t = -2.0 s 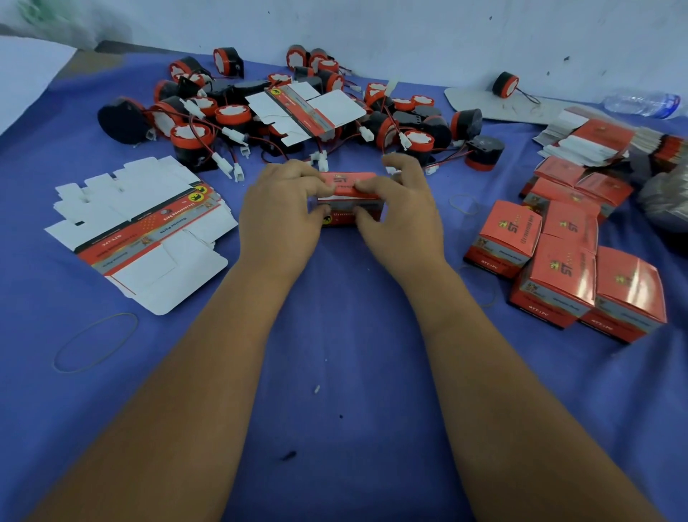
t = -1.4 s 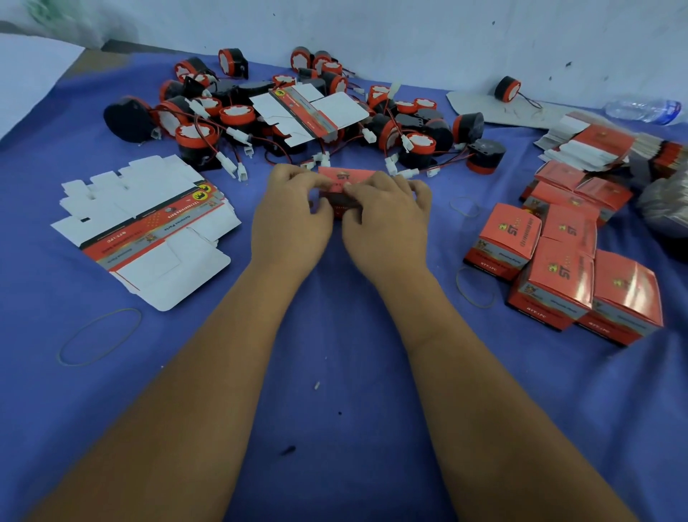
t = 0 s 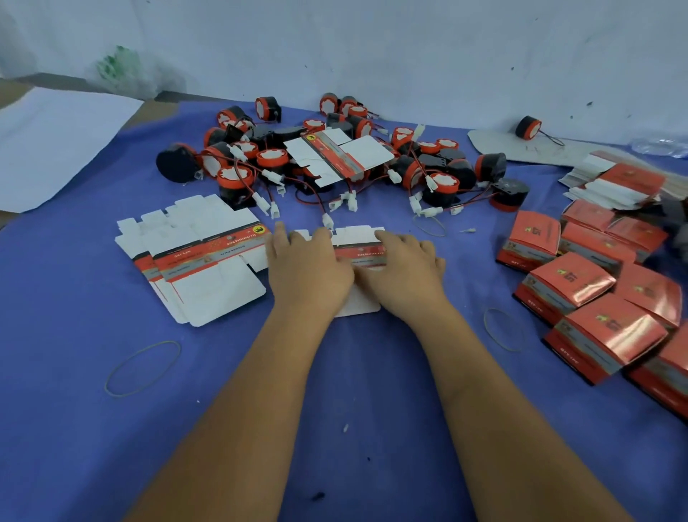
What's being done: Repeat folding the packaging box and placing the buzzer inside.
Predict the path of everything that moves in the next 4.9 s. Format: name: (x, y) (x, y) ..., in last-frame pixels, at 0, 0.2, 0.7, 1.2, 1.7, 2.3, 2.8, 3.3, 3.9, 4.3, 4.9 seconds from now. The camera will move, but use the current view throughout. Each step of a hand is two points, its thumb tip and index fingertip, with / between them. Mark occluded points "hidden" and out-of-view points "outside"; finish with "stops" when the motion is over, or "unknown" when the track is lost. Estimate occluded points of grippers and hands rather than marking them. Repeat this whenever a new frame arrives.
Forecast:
red and white folding box: (353, 260) (358, 248) (416, 206) (380, 206) (359, 207) (410, 225) (381, 226) (380, 238) (380, 239) (381, 244) (397, 235)
left hand: (331, 258)/(321, 233) (330, 224)/(307, 178) (394, 235)/(439, 210) (376, 222)/(373, 171) (357, 189)/(345, 179) (429, 253)/(411, 185) (335, 176)/(350, 160) (361, 200)/(376, 178) (350, 205)/(360, 170) (361, 230)/(382, 197) (386, 228)/(394, 182)
right hand: (350, 259)/(378, 230) (384, 241)/(409, 202) (444, 189)/(432, 191) (408, 217)/(408, 203) (389, 218)/(380, 218) (449, 214)/(439, 222) (394, 196)/(391, 180) (389, 232)/(389, 205) (386, 229)/(384, 197) (392, 229)/(391, 206) (415, 206)/(406, 214)

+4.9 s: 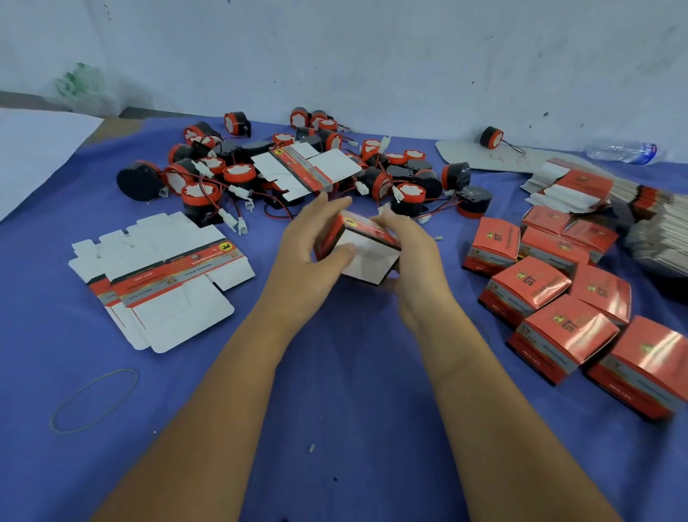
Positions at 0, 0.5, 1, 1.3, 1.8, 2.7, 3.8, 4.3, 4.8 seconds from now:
red and white folding box: (360, 246) (351, 237) (320, 227) (329, 235) (331, 233) (338, 245) (349, 257) (344, 255) (340, 258)
red and black wired buzzer: (407, 198) (407, 198) (407, 198) (407, 192) (412, 196) (336, 238) (335, 253) stops
left hand: (350, 241)/(354, 195) (351, 280)/(334, 235) (339, 253)/(304, 232) (341, 254)/(305, 233) (343, 260)/(309, 235) (347, 279)/(328, 234) (360, 274)/(338, 230) (347, 274)/(329, 222) (312, 231)/(329, 243)
right hand: (378, 217)/(369, 225) (361, 269)/(341, 279) (425, 207)/(421, 175) (391, 203)/(424, 179) (389, 206)/(426, 181) (330, 260)/(338, 231) (389, 192)/(361, 208) (368, 250)/(369, 223) (361, 229)/(342, 207)

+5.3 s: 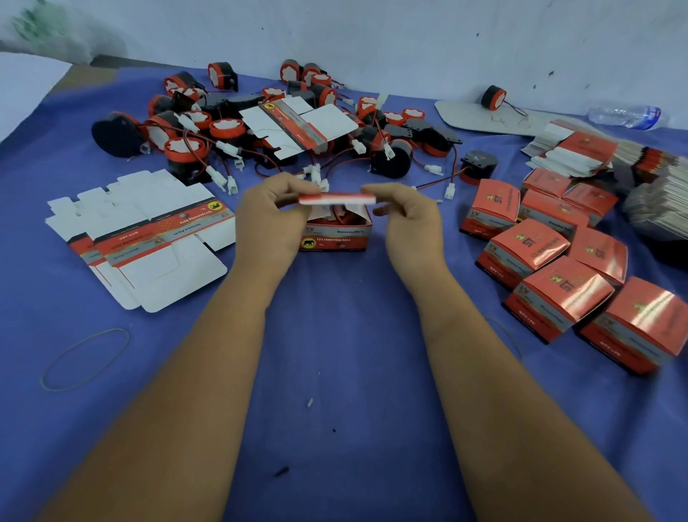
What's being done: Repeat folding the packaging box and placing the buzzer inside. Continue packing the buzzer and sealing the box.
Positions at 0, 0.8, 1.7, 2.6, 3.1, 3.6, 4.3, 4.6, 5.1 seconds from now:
red and white folding box: (335, 224) (333, 222) (335, 215) (490, 251) stops
red and white folding box: (163, 239) (163, 239) (163, 239) (163, 239) (144, 232) (192, 236) (287, 252) (286, 242) (307, 187)
left hand: (306, 200)/(323, 185) (325, 224)/(322, 195) (329, 220)/(319, 209) (378, 169)/(428, 189) (186, 189)/(196, 195) (240, 161)/(268, 167) (269, 214)/(256, 206) (271, 173)/(271, 177) (262, 151)/(254, 121)
right hand: (395, 223)/(363, 195) (344, 223)/(345, 198) (353, 205)/(362, 219) (421, 201)/(427, 164) (276, 222)/(271, 202) (264, 225)/(287, 201) (305, 238)/(320, 209) (306, 221)/(325, 176) (377, 176)/(376, 164)

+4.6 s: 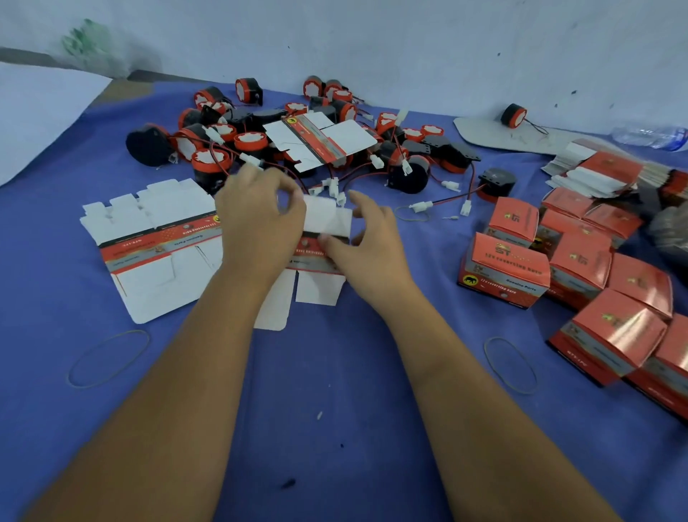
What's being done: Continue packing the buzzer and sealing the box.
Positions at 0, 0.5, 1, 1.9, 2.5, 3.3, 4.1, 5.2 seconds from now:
red and white folding box: (303, 253) (326, 202) (359, 188) (350, 182) (354, 175) (366, 222) (362, 223) (368, 213)
left hand: (291, 186)/(291, 189) (284, 165)/(278, 137) (305, 149)/(331, 161) (368, 177)/(312, 146) (376, 197)/(332, 137) (349, 185)/(364, 171) (342, 203)/(349, 165) (319, 185)/(338, 179)
right hand: (323, 233)/(343, 190) (394, 191)/(394, 180) (416, 179)/(416, 171) (402, 169)/(385, 161) (384, 173)/(398, 151) (369, 191)/(371, 183) (377, 211)/(371, 177) (399, 187)/(383, 197)

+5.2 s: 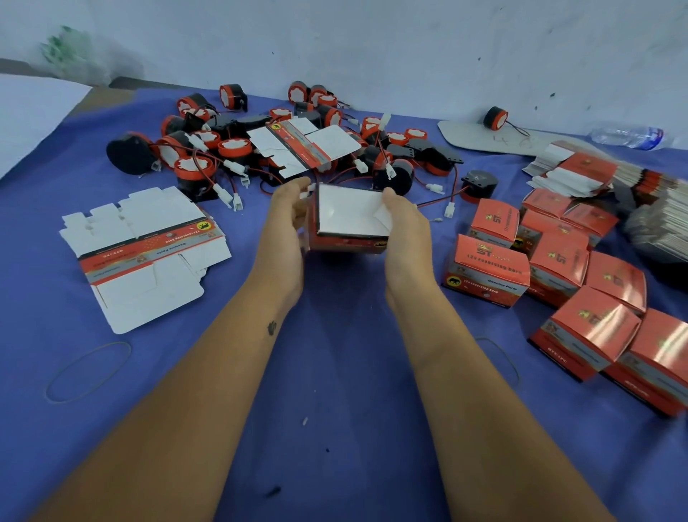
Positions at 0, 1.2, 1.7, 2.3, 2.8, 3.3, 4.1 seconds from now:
red and white folding box: (349, 219) (326, 202) (322, 201) (327, 216) (317, 206) (330, 220) (337, 231)
red and black wired buzzer: (393, 178) (383, 173) (376, 164) (314, 193) (313, 215) stops
left hand: (302, 191)/(321, 185) (347, 223)/(305, 192) (357, 224)/(308, 186) (337, 244)/(321, 195) (336, 227)/(299, 191) (333, 241)/(314, 193) (335, 254)/(325, 200)
right hand: (381, 191)/(366, 202) (378, 188)/(414, 164) (377, 194)/(395, 157) (327, 223)/(333, 195) (354, 209)/(354, 235) (396, 188)/(384, 179) (353, 221)/(351, 209)

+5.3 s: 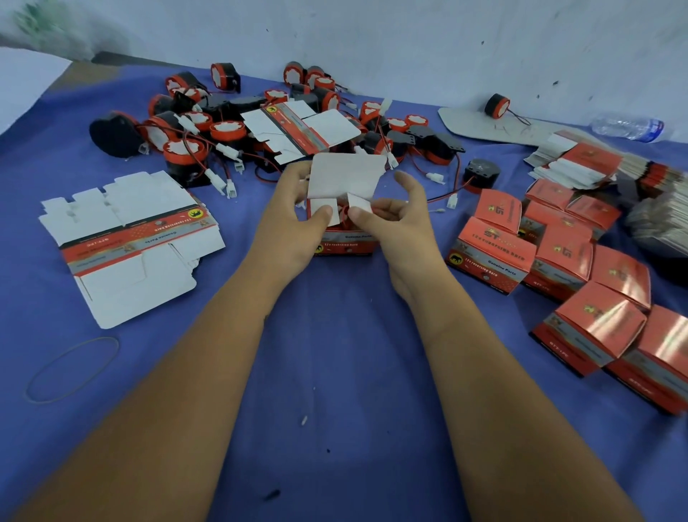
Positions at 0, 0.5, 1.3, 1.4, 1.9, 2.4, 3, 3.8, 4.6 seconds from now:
red and white folding box: (344, 217) (340, 230) (342, 221) (342, 221) (342, 219) (339, 221) (347, 218) (452, 217) (452, 217)
red and white folding box: (136, 243) (136, 243) (136, 243) (136, 243) (136, 243) (136, 243) (136, 243) (136, 243) (186, 236)
left hand: (326, 208)/(326, 168) (323, 213)/(334, 209) (333, 227)/(339, 189) (327, 227)/(332, 190) (320, 211)/(326, 188) (321, 222)/(325, 193) (329, 220)/(340, 216) unknown
right hand: (350, 209)/(381, 179) (366, 227)/(348, 204) (362, 209)/(359, 193) (362, 210)/(360, 196) (365, 208)/(365, 187) (366, 213)/(364, 205) (358, 220)/(366, 227) (348, 203)/(337, 194) (216, 254)/(215, 261)

